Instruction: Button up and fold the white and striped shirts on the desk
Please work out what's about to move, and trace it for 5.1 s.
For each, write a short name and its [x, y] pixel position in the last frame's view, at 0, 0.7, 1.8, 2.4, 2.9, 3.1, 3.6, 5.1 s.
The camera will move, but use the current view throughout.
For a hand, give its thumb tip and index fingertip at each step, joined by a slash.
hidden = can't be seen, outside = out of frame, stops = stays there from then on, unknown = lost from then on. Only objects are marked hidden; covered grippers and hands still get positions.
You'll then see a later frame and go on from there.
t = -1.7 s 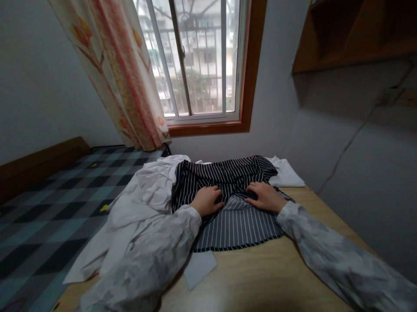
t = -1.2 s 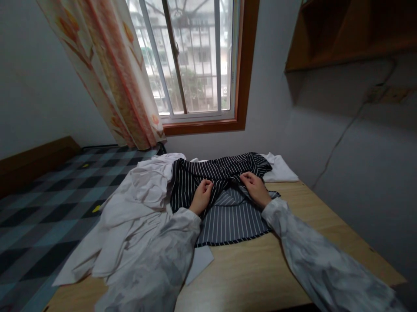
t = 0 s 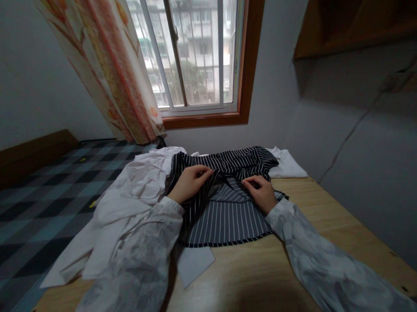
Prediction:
left hand: [214, 171]/[213, 175] [231, 191]/[229, 195] [231, 190]/[229, 193] [232, 190]/[230, 193] [233, 193]/[233, 194] [231, 192]/[232, 195] [231, 192]/[233, 192] [231, 193]/[229, 192]
right hand: [242, 181]/[243, 184] [240, 184]/[241, 184] [239, 184]/[238, 182] [237, 188]/[236, 185] [236, 193]/[232, 187] [233, 196]/[228, 188] [234, 192]/[230, 188] [234, 192]/[230, 190]

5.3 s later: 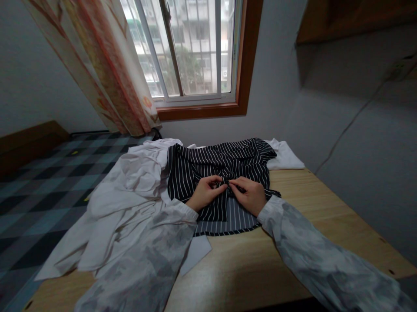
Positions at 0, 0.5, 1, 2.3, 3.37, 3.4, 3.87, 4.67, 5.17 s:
left hand: [228, 186]/[225, 184] [227, 184]/[225, 186] [227, 184]/[224, 186] [227, 184]/[224, 183] [213, 172]/[212, 173] [213, 172]/[212, 173] [226, 202]/[214, 197] [223, 177]/[221, 181] unknown
right hand: [231, 184]/[226, 183] [231, 185]/[226, 184] [230, 185]/[226, 183] [231, 185]/[226, 185] [245, 191]/[244, 182] [247, 191]/[245, 183] [243, 183]/[243, 182] [239, 175]/[239, 181] [248, 168]/[246, 170]

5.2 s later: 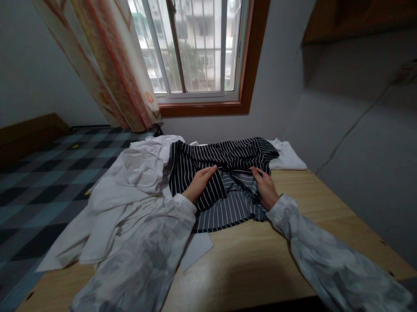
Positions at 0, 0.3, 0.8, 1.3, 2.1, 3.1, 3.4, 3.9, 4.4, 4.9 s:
right hand: [251, 167]/[248, 169] [253, 166]/[251, 171] [235, 185]/[239, 187] [238, 190]/[242, 191] [240, 179]/[240, 183] [231, 188]/[231, 186] [231, 187]/[233, 185] [230, 189]/[232, 189] [231, 187]/[232, 187] [232, 187]/[233, 188]

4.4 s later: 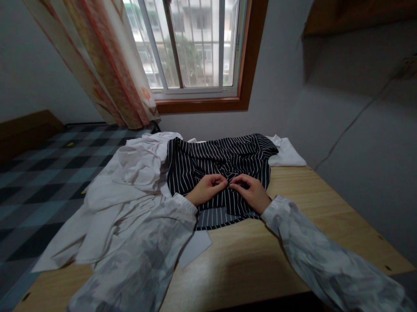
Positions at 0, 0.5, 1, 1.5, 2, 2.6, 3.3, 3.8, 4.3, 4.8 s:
black shirt with white stripes: [222, 175] [222, 176] [223, 176] [222, 175] [222, 176] [221, 178] [217, 185] [204, 193] stops
left hand: [229, 184]/[227, 188] [230, 184]/[228, 189] [230, 184]/[230, 184] [229, 180]/[228, 183] [228, 181]/[227, 185] [224, 196]/[225, 193] [223, 167]/[222, 166] [181, 176]/[187, 178] unknown
right hand: [230, 185]/[231, 185] [230, 184]/[231, 185] [231, 183]/[231, 185] [231, 182]/[231, 185] [245, 173]/[243, 168] [258, 156]/[261, 152] [234, 174]/[230, 175] [219, 169]/[211, 148] [208, 162]/[205, 161] [217, 134]/[224, 141]

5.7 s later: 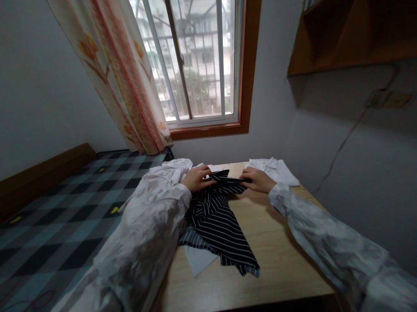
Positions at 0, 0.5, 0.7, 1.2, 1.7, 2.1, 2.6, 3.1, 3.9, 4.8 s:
black shirt with white stripes: [215, 215] [216, 213] [217, 213] [217, 213] [217, 213] [217, 215] [219, 213] [218, 214] [220, 206] [234, 188]
left hand: [213, 181]/[213, 178] [209, 173]/[209, 172] [210, 171]/[209, 171] [211, 175]/[213, 173] [217, 180]/[220, 172] [223, 178]/[222, 179] [207, 167]/[205, 168] [211, 191]/[207, 186] unknown
right hand: [240, 183]/[238, 183] [239, 182]/[239, 183] [237, 182]/[237, 182] [240, 179]/[239, 179] [238, 171]/[239, 172] [239, 171]/[240, 172] [235, 174]/[238, 173] [236, 174]/[237, 173] [255, 163]/[253, 164] [279, 143]/[279, 145]

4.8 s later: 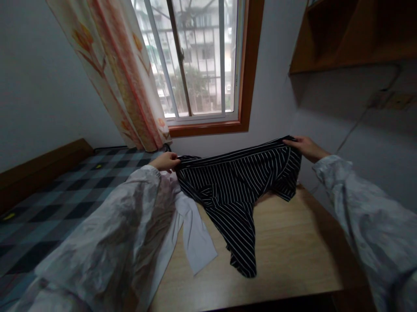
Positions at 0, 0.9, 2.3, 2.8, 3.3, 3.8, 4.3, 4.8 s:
black shirt with white stripes: [235, 186] [232, 186] [236, 182] [237, 185] [240, 186] [248, 198] stops
left hand: [180, 164]/[179, 163] [191, 163]/[186, 163] [205, 196]/[210, 193] [206, 200]/[205, 200] [208, 200]/[208, 201] [207, 201]/[204, 201] [212, 203]/[207, 201] [210, 211]/[205, 207]
right hand: [281, 141]/[280, 143] [282, 148]/[277, 145] [274, 176]/[276, 179] [272, 189]/[280, 186] [281, 173]/[280, 174] [291, 195]/[301, 195] [279, 194]/[285, 195] [281, 190]/[284, 187]

